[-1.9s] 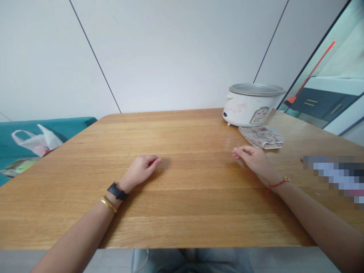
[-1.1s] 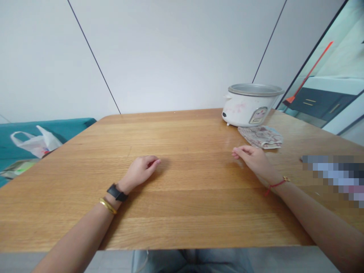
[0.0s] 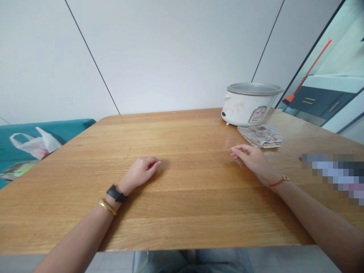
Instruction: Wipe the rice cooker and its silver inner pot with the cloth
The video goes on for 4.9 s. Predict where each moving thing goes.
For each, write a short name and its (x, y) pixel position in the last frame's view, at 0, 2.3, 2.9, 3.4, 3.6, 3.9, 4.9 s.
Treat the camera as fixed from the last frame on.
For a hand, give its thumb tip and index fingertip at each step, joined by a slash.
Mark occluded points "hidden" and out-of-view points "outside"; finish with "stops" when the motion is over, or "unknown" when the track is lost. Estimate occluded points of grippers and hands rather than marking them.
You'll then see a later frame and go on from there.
white rice cooker body: (249, 108) (167, 117) (114, 121) stops
silver inner pot: (254, 89) (165, 98) (107, 102) (104, 102) stops
patterned beige cloth: (261, 136) (261, 136) (261, 136) (261, 136) (261, 134) (211, 149) (104, 154)
left hand: (160, 162)/(159, 169) (137, 98)/(151, 102) (77, 101)/(98, 105) unknown
right hand: (230, 149)/(230, 152) (191, 97)/(191, 99) (135, 105)/(142, 104) (185, 138)/(181, 129) (237, 136)/(247, 135) (206, 163)/(204, 154) unknown

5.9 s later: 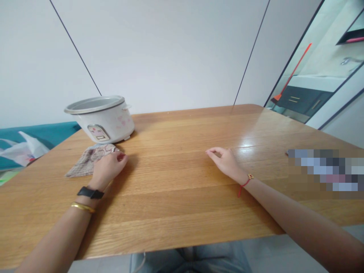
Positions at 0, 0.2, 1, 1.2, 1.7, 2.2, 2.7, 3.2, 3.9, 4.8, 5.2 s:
left hand: (127, 156)/(124, 159) (133, 157)/(133, 159) (147, 157)/(147, 163) (150, 159)/(148, 164) (150, 160)/(149, 163) (151, 160)/(151, 162) (153, 162)/(153, 164) (153, 163)/(154, 164) stops
right hand: (208, 151)/(205, 154) (208, 151)/(205, 155) (210, 151)/(208, 154) (210, 151)/(208, 154) (210, 151)/(207, 153) (209, 152)/(207, 154) (208, 155)/(206, 155) (208, 160)/(207, 156) stops

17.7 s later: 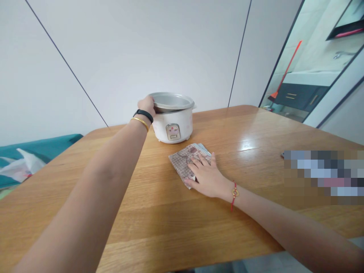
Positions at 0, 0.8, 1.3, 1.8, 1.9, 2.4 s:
silver inner pot: (170, 102) (136, 149) (156, 150) (144, 153) (145, 154) (150, 154)
patterned beige cloth: (189, 162) (200, 158) (157, 184) (161, 159) (163, 141) (157, 174)
left hand: (155, 94)/(153, 95) (109, 166)/(99, 160) (135, 172)/(129, 157) (118, 174)/(111, 159) (121, 176)/(115, 161) (125, 171)/(126, 147)
right hand: (184, 180)/(187, 166) (199, 158)/(192, 147) (148, 169)/(148, 170) (164, 164)/(161, 157) (166, 154)/(162, 144) (162, 177)/(163, 176)

